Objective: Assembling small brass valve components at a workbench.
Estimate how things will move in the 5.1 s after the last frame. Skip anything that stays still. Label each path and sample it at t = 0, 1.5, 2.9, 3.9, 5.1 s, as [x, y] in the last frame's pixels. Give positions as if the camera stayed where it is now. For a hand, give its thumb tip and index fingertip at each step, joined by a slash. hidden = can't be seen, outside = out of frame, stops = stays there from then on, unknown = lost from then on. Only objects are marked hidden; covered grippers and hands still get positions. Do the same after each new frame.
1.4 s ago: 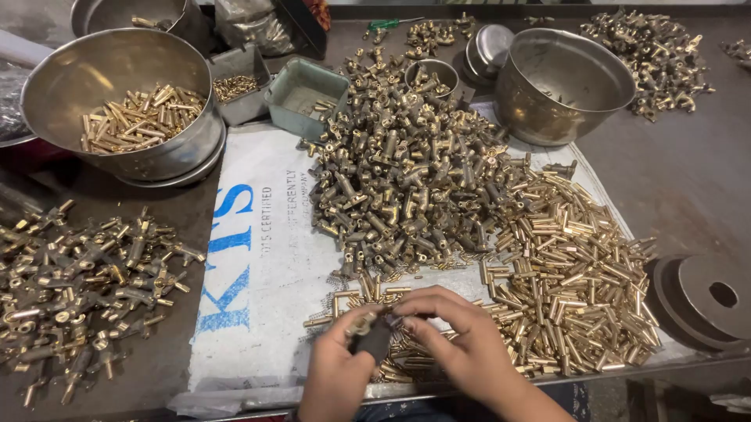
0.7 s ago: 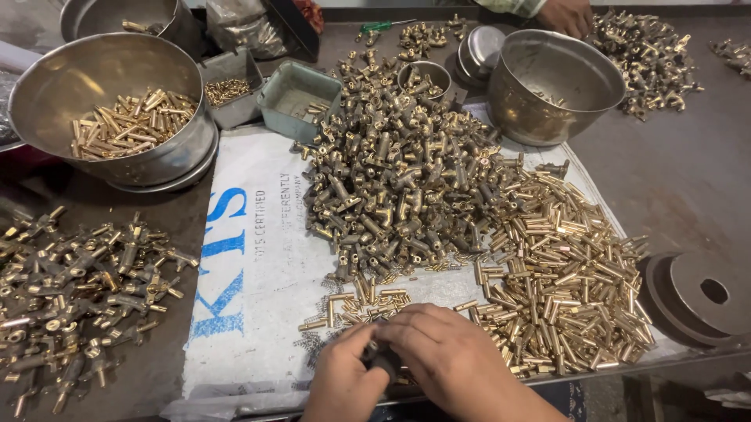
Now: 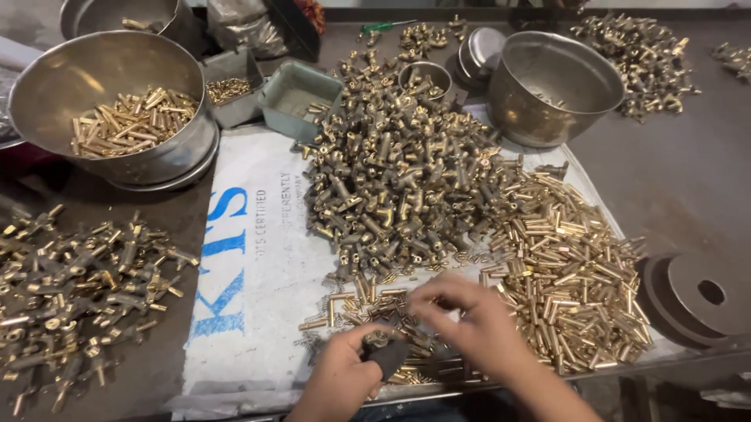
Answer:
brass valve body: [378, 340] [368, 346] [371, 369] [363, 344] [369, 363]
left hand: [382, 365]/[399, 335] [366, 321]/[384, 346] [366, 322]/[404, 310] [344, 308]/[382, 347] [366, 324]/[386, 336]
right hand: [426, 304]/[421, 293] [422, 329]/[424, 318] [381, 347]/[379, 346] [431, 333]/[424, 320] [383, 350]/[388, 338]

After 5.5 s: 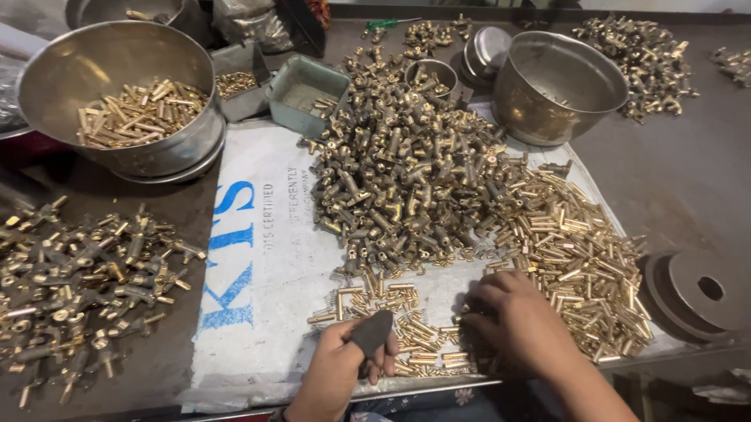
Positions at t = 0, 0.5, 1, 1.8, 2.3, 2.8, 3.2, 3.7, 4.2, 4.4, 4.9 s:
brass valve body: [367, 361] [380, 338] [388, 322] [387, 348] [394, 353] [393, 352] [371, 339] [375, 332] [375, 325] [376, 328] [384, 337]
small brass pin: hidden hidden hidden hidden hidden hidden hidden hidden [396, 304] [401, 307] [392, 327]
left hand: [378, 329]/[388, 351] [403, 357]/[402, 323] [395, 342]/[408, 326] [405, 370]/[415, 352] [413, 374]/[423, 352] [408, 376]/[416, 361] [390, 346]/[401, 329] [391, 351]/[410, 334] [387, 344]/[395, 318] [386, 347]/[395, 322] [397, 363]/[404, 348]
right hand: [471, 321]/[469, 289] [433, 312]/[432, 287] [432, 322]/[429, 309] [408, 352]/[404, 339] [417, 354]/[408, 340] [418, 355]/[409, 343] [414, 349]/[377, 324] [407, 311]/[394, 281] [407, 302]/[401, 285] [415, 306]/[406, 291] [398, 331]/[395, 313]

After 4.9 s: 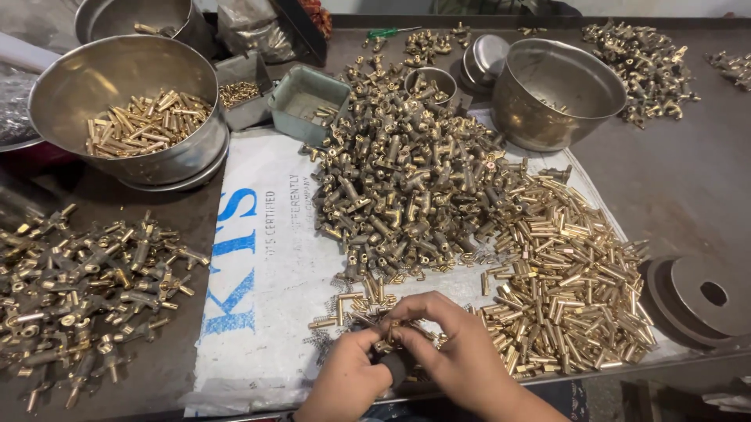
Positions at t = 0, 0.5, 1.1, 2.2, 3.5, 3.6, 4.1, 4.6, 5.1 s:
brass valve body: [386, 341] [379, 369] [371, 364] [370, 365] [388, 342] [387, 340] [391, 344] [398, 346] [385, 373]
left hand: [399, 367]/[406, 353] [388, 337]/[403, 358] [375, 330]/[392, 344] [369, 329]/[386, 328] [407, 357]/[409, 333] [401, 356]/[404, 329] [409, 359]/[411, 345] [409, 370]/[417, 361] [399, 350]/[404, 366]
right hand: [399, 335]/[396, 316] [395, 349]/[391, 317] [426, 309]/[420, 301] [388, 350]/[396, 337] [408, 344]/[407, 329] [409, 347]/[411, 334] [484, 286]/[491, 274] [415, 330]/[406, 328] [407, 352]/[402, 334]

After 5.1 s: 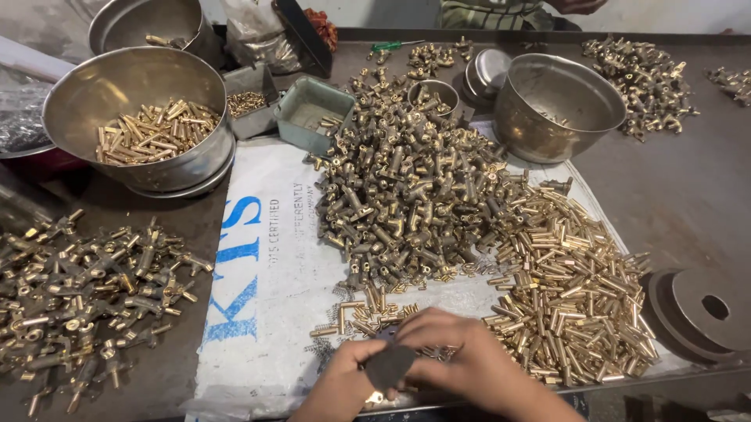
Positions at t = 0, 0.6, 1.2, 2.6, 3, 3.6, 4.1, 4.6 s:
brass valve body: [387, 381] [371, 376] [376, 366] [396, 356] [391, 356] hidden hidden [105, 252]
brass valve body: hidden hidden hidden hidden hidden hidden [373, 289] [357, 350]
left hand: [401, 358]/[407, 374] [376, 334]/[390, 352] [368, 327]/[375, 315] [397, 304]/[413, 317] [391, 313]/[407, 328] [199, 243]/[188, 199] [385, 314]/[397, 286] [354, 370]/[350, 361]
right hand: [410, 361]/[405, 342] [423, 317]/[421, 306] [401, 341]/[404, 329] [420, 334]/[421, 320] [411, 349]/[417, 334] [452, 275]/[449, 251] [405, 285]/[404, 275] [399, 370]/[383, 363]

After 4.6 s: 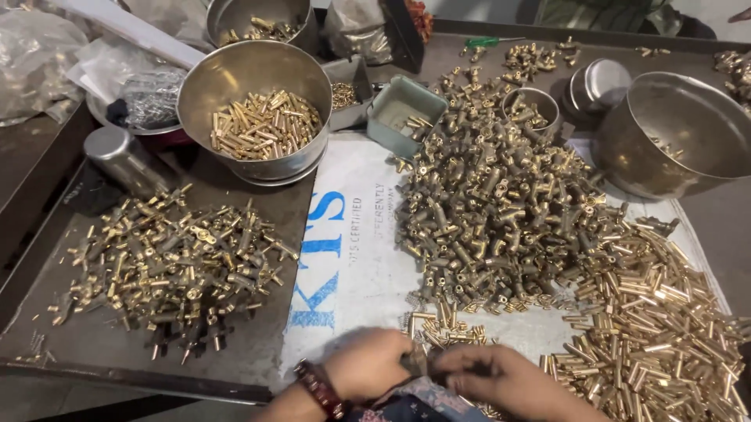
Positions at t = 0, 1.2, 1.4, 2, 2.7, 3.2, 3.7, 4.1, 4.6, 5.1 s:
brass valve body: [415, 359] [352, 247] [395, 282] [429, 310] [460, 356] [431, 312] [432, 353] [438, 309] [447, 321] [449, 320]
small brass pin: hidden hidden hidden [391, 271] [391, 271] [452, 295] hidden hidden hidden hidden
left hand: [412, 378]/[406, 367] [353, 268]/[367, 235] [393, 307]/[411, 291] [439, 334]/[451, 321] [458, 373]/[474, 362] [442, 329]/[449, 319] [442, 323]/[448, 345] [446, 273]/[458, 304] [446, 287]/[463, 325] [438, 286]/[461, 326]
right hand: [455, 387]/[439, 376] [389, 279]/[388, 271] [438, 292]/[435, 274] [469, 322]/[465, 300] [420, 276]/[416, 255] [461, 304]/[455, 291] [447, 346]/[445, 327] [547, 315]/[544, 301] [529, 321]/[527, 305] [505, 332]/[500, 318]

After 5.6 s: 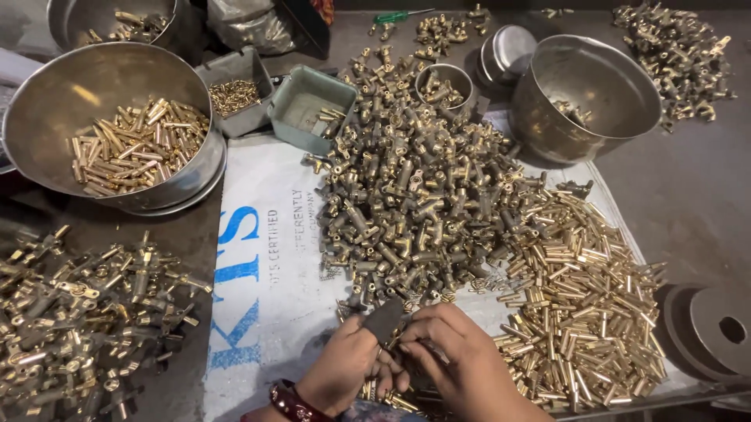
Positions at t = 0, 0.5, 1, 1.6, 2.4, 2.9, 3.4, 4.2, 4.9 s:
brass valve body: [388, 355] [383, 357] [369, 326] [395, 333] [384, 318] [402, 342] [379, 343] [384, 357] [386, 339]
small brass pin: hidden hidden hidden hidden [411, 314] [410, 331] hidden hidden hidden
left hand: [386, 315]/[405, 339] [392, 320]/[393, 364] [378, 331]/[395, 319] [398, 355]/[414, 335] [385, 342]/[394, 322] [419, 364]/[428, 357] [382, 319]/[400, 323] [381, 321]/[401, 332] [403, 346]/[410, 335]
right hand: [411, 350]/[411, 337] [484, 281]/[485, 264] [423, 353]/[417, 333] [417, 333]/[420, 320] [428, 327]/[431, 310] [421, 334]/[417, 322] [444, 331]/[440, 312] [406, 346]/[406, 333] [465, 296]/[465, 287]

